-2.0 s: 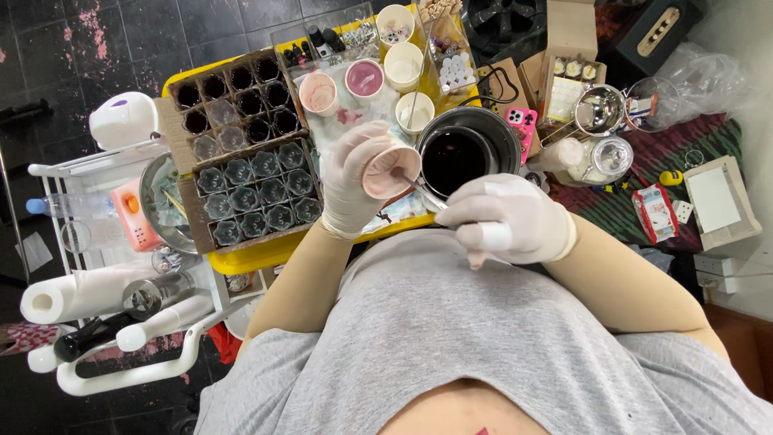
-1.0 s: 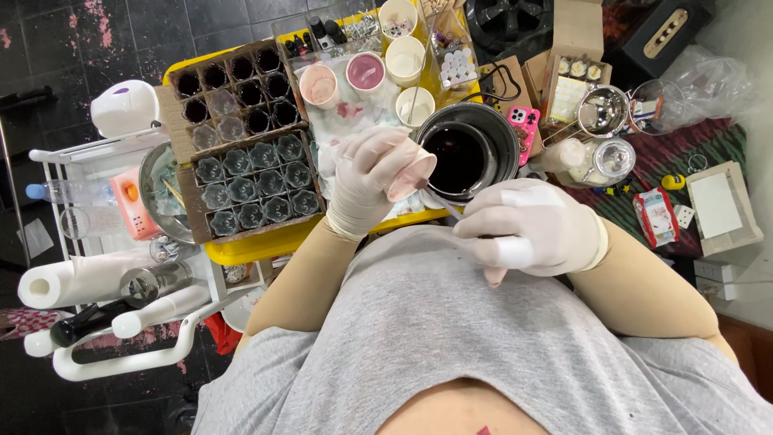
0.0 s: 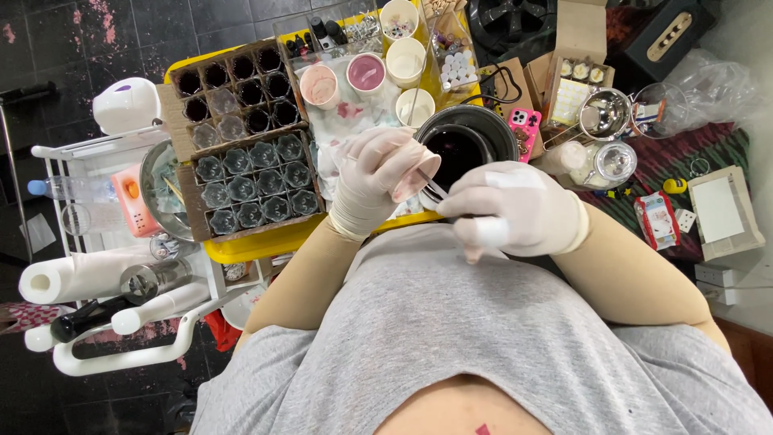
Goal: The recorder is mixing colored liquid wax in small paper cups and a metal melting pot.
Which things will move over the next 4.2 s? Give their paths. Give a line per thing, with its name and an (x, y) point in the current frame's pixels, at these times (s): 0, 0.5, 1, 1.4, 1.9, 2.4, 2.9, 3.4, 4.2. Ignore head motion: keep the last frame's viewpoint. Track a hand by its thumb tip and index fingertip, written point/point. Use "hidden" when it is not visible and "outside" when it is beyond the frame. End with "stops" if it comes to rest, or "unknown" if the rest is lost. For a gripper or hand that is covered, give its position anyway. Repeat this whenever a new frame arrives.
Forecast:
thin metal stirring spatula: (440, 190) (435, 192) (436, 202) (434, 205) (443, 204) (443, 204) (439, 193) (432, 188) (433, 195)
left hand: (423, 166)/(419, 150) (420, 166)/(418, 147) (414, 163)/(396, 150) (416, 165)/(398, 152) (417, 171)/(402, 158) (419, 169)/(403, 160) (413, 161)/(399, 157) (410, 171)/(394, 161) (422, 163)/(388, 160)
right hand: (462, 260)/(465, 230) (460, 263)/(462, 230) (472, 284)/(467, 243) (469, 290)/(462, 247) (488, 291)/(476, 244) (484, 286)/(482, 240) (476, 268)/(478, 227) (459, 265)/(463, 224) (470, 276)/(469, 230)

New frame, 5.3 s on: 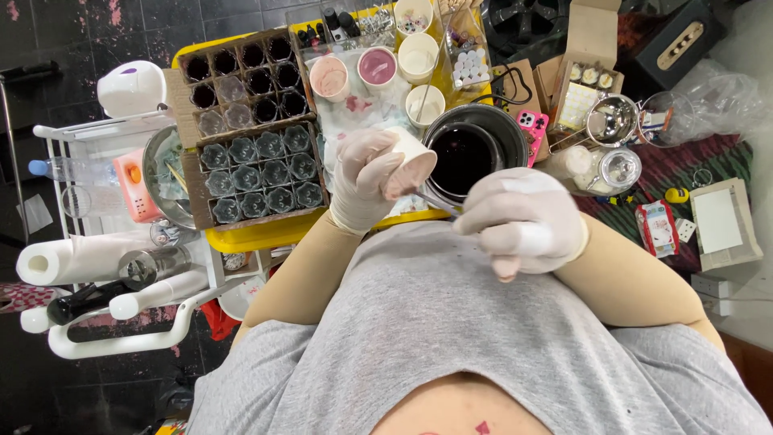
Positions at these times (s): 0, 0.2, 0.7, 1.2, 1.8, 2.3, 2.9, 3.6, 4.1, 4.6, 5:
paper cup with pale pink wax: (408, 164) (409, 166) (409, 166) (363, 132) (332, 131) (324, 123) stops
thin metal stirring spatula: (443, 202) (444, 184) (445, 180) (490, 157) (519, 158) (513, 160) (483, 189) (479, 184) (474, 179) (457, 155) (459, 187)
left hand: (423, 166)/(395, 157) (430, 160)/(397, 159) (431, 161)/(399, 159) (392, 142)/(354, 102) (352, 145)/(315, 118) (350, 144)/(294, 105) (406, 207)/(391, 173) (398, 193)/(395, 184) stops
right hand: (492, 280)/(484, 239) (484, 239)/(479, 214) (470, 248)/(472, 212) (616, 116)/(575, 138) (602, 150)/(576, 162) (585, 162)/(558, 172) (498, 194)/(494, 188) (494, 183)/(489, 179) (485, 175)/(479, 171) (467, 177)/(461, 173) (476, 200)/(469, 195)

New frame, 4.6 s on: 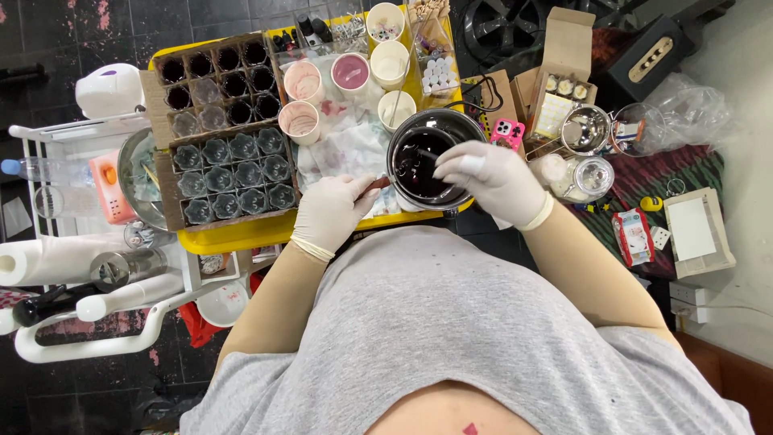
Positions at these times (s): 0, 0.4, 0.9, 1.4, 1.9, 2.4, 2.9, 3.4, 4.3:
thin metal stirring spatula: (436, 157) (437, 188) (476, 153) (511, 149) (520, 146) (485, 144) (469, 155) (483, 155) (489, 146)
right hand: (446, 179)/(439, 175) (454, 202)/(448, 197) (532, 137)/(519, 130) (559, 124)/(548, 115) (575, 118)/(565, 110) (517, 141)/(508, 131) (493, 165)/(485, 156) (506, 157)/(499, 151) (521, 140)/(510, 135)

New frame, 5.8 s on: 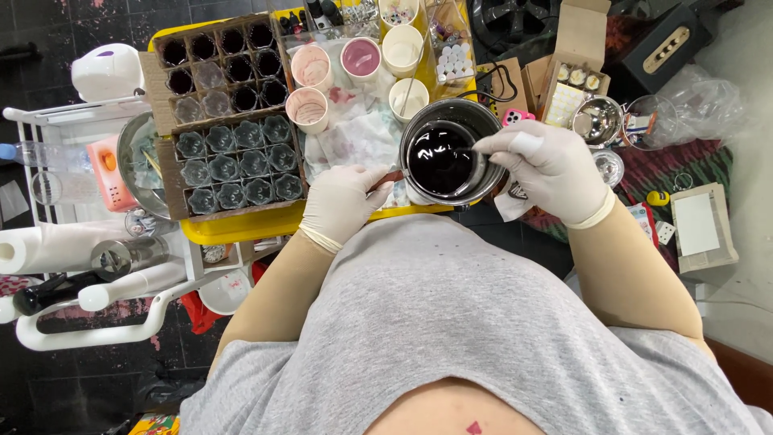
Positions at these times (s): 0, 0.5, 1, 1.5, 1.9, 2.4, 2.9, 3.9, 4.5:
thin metal stirring spatula: (469, 149) (473, 166) (471, 174) (473, 173) (474, 145) (475, 144) (464, 164) (459, 138) (466, 143)
left hand: (390, 186)/(388, 176) (391, 186)/(389, 173) (390, 187)/(386, 176) (391, 188)/(386, 178) (390, 188)/(387, 178) (392, 188)/(390, 174) (392, 189)/(390, 177) (451, 157)/(448, 148) (450, 164)/(443, 161)
right hand: (493, 157)/(482, 147) (496, 166)/(486, 161) (488, 169)/(481, 162) (495, 166)/(485, 163) (499, 144)/(490, 141) (520, 137)/(506, 131) (481, 165)/(475, 154) (468, 127)/(470, 126) (478, 124)/(481, 123)

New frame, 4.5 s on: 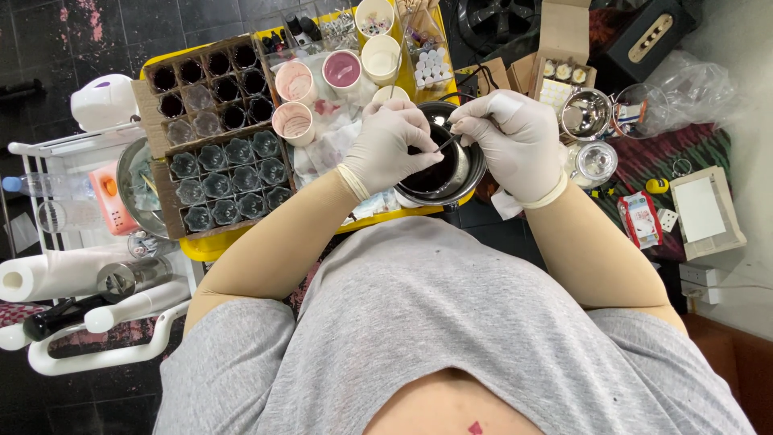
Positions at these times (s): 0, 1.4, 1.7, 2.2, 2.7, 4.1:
thin metal stirring spatula: (449, 141) (473, 137) (473, 136) (471, 138) (470, 134) (465, 142)
left hand: (436, 163)/(429, 161) (388, 177)/(398, 159) (384, 192)/(389, 170) (408, 167)/(386, 80) (400, 170)/(373, 85) (328, 178)/(323, 165)
right hand: (458, 122)/(461, 121) (491, 132)/(490, 129) (494, 132)/(493, 130) (490, 132)/(489, 131) (491, 132)/(490, 129) (496, 136)/(491, 131)

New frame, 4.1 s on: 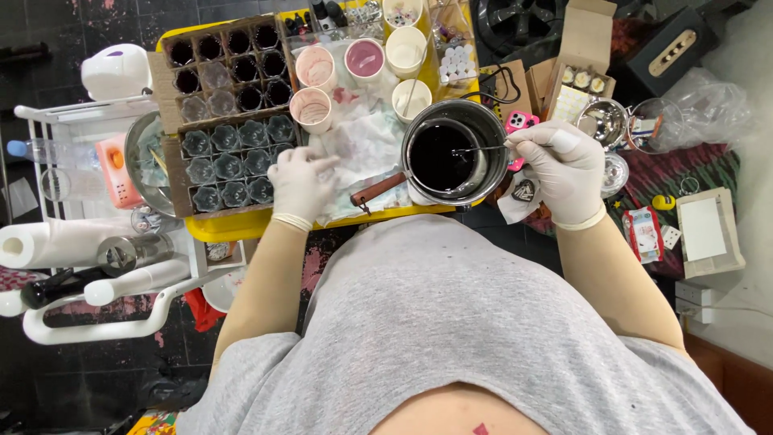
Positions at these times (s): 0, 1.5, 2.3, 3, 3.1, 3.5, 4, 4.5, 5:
thin metal stirring spatula: (487, 149) (438, 151) (426, 169) (467, 192) (452, 186) (474, 177) (481, 139) (469, 161) (479, 165)
left hand: (341, 174)/(337, 161) (341, 161)/(350, 155) (383, 198)/(379, 178) stops
right hand: (518, 145)/(514, 139) (447, 185)/(442, 176) (435, 212)/(428, 201) (491, 184)/(487, 185) (474, 200)/(466, 197) (495, 167)/(487, 164) (514, 142)/(503, 137) (523, 136)/(504, 141) (507, 154)/(495, 155)

